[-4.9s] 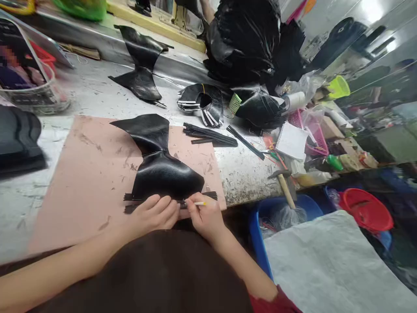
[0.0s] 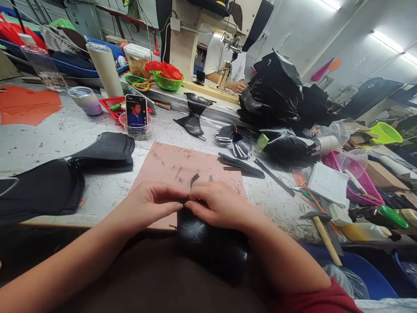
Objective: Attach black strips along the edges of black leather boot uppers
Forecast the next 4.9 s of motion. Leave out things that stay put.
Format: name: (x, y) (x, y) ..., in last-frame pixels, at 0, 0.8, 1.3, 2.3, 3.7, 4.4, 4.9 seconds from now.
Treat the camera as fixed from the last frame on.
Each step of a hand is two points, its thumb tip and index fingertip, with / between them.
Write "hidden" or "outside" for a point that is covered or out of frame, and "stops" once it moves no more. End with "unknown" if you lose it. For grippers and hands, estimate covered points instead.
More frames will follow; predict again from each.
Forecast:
black leather boot upper: (210, 243) (209, 230) (208, 225) (214, 226) (199, 221) (197, 222) (196, 223)
black edging strip: (190, 190) (196, 190) (194, 190) (208, 186) (217, 178) (213, 179) (219, 175)
left hand: (185, 206)/(191, 197) (191, 195)/(186, 194) (186, 194)/(196, 193) (203, 193)/(198, 197) (210, 185)/(211, 183) (209, 184)/(210, 185) (215, 183)/(213, 182)
right hand: (188, 205)/(191, 209) (203, 196)/(213, 197) (202, 192)/(207, 194) (216, 188)/(224, 196) (226, 184)/(233, 191) (222, 182)/(231, 188) (228, 183)/(236, 187)

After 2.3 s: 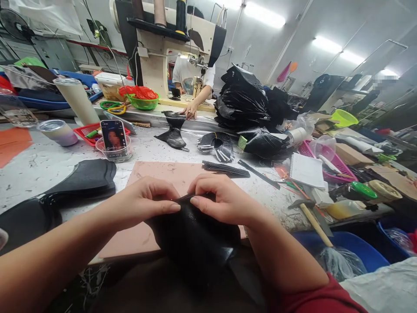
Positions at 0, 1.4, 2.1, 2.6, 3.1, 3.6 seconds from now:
black leather boot upper: (194, 239) (178, 238) (176, 239) stops
black edging strip: (185, 200) (192, 191) (189, 192) (193, 188) (196, 186) (193, 189)
left hand: (180, 208)/(178, 213) (186, 199)/(190, 196) (185, 198)/(190, 198) (191, 196)/(192, 195) (192, 192)/(190, 196) (192, 195)/(195, 195)
right hand: (193, 201)/(201, 207) (200, 196)/(207, 201) (197, 194)/(205, 198) (202, 194)/(209, 197) (202, 196)/(209, 197) (201, 190)/(208, 193)

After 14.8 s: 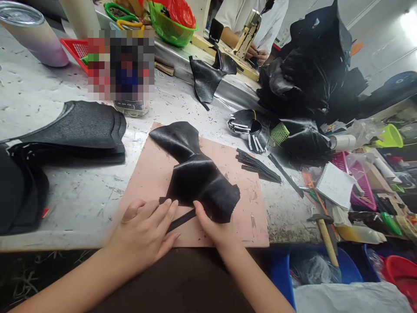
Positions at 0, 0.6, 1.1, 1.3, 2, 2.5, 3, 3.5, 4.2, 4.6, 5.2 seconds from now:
black leather boot upper: (195, 172) (196, 172) (196, 170) (196, 169) (194, 167) (195, 166) (196, 164) (195, 161) (201, 162) (206, 164) (209, 163)
bundle of black strips: (185, 217) (193, 213) (197, 214) (198, 214) (202, 211) (206, 211) (193, 208) (189, 206) (193, 202) (196, 200) (196, 198)
left hand: (175, 225)/(177, 204) (190, 225)/(187, 207) (193, 228)/(190, 206) (196, 226)/(193, 205) (201, 229)/(197, 206) (212, 236)/(201, 209) (203, 218)/(204, 218) (212, 225)/(212, 221) (216, 225)/(215, 220) (220, 230)/(223, 224) (221, 230)/(224, 225)
right hand: (198, 201)/(196, 199) (200, 208)/(199, 198) (208, 210)/(206, 194) (208, 210)/(208, 193) (210, 202)/(209, 190) (218, 204)/(219, 200) (223, 201)/(230, 210) (223, 205)/(231, 216) (228, 207)/(237, 216) (229, 208)/(235, 217) (232, 209)/(235, 214)

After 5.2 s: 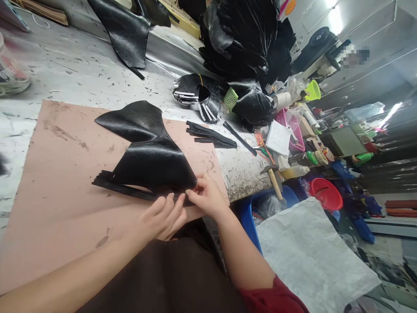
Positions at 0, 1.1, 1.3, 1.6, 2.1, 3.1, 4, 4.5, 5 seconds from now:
black leather boot upper: (150, 150) (162, 148) (161, 152) (169, 162) (169, 159) (169, 159) (168, 159) (150, 199) (147, 195)
white marking pen: hidden (223, 175) (246, 177) (218, 197) (215, 205) (215, 208) (245, 184) hidden hidden
bundle of black strips: (143, 193) (168, 194) (178, 197) (181, 206) (179, 207) (180, 208) (178, 209) hidden hidden
left hand: (179, 215)/(182, 209) (157, 197)/(168, 195) (171, 197)/(175, 201) (190, 209)/(191, 207) (188, 215)/(191, 215) (188, 214)/(190, 216) unknown
right hand: (187, 191)/(191, 195) (229, 183)/(224, 176) (234, 176)/(234, 177) (209, 194)/(205, 201) (207, 201)/(206, 212) (206, 205)/(205, 214) (176, 205)/(176, 206) (236, 181)/(237, 184) (91, 140)/(83, 143)

